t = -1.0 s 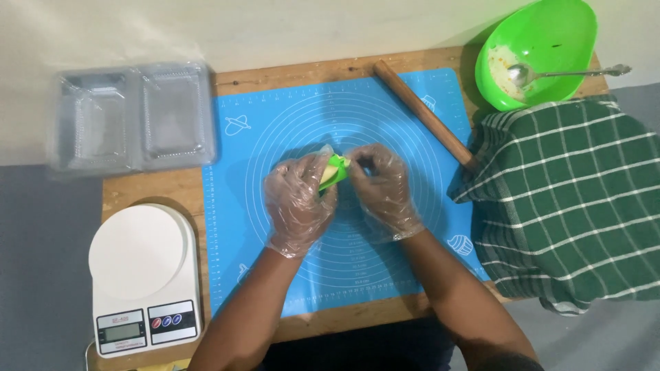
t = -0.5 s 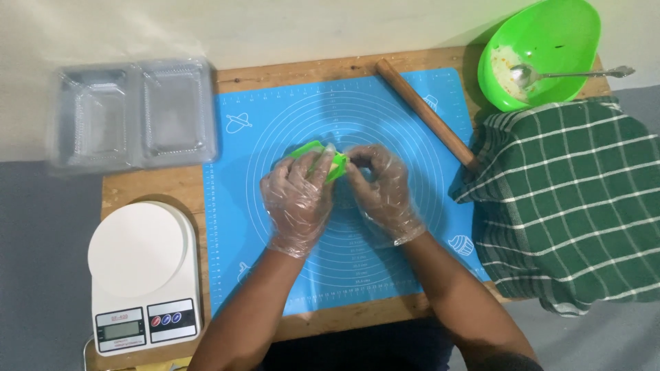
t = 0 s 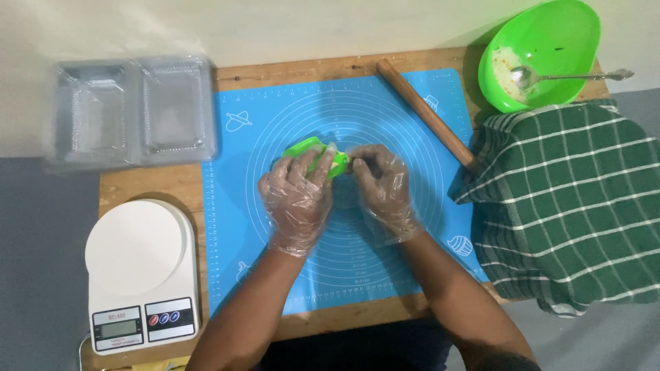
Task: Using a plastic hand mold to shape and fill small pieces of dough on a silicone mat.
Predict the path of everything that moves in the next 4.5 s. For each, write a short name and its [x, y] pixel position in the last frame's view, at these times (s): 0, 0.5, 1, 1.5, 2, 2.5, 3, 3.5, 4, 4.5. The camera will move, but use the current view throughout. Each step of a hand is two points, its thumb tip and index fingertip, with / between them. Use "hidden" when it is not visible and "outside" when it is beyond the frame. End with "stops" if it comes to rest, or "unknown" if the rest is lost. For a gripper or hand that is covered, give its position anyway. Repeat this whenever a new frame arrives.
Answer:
green plastic dumpling mold with dough: [320, 161] [320, 160] [323, 163] [328, 171] [328, 176] [332, 176] [327, 174] [329, 174] [331, 175] [332, 178]
left hand: [330, 158]/[333, 150] [330, 158]/[332, 150] [328, 163]/[329, 151] [334, 167]/[329, 150] [344, 179]/[333, 152] [330, 183]/[326, 158] [342, 178]/[330, 153] [350, 175]/[331, 150] [348, 181]/[332, 156] [333, 185]/[329, 155]
right hand: [350, 158]/[348, 155] [348, 160]/[346, 157] [345, 162]/[346, 157] [339, 167]/[347, 154] [344, 165]/[346, 158] [339, 172]/[342, 161] [345, 169]/[348, 159] stops

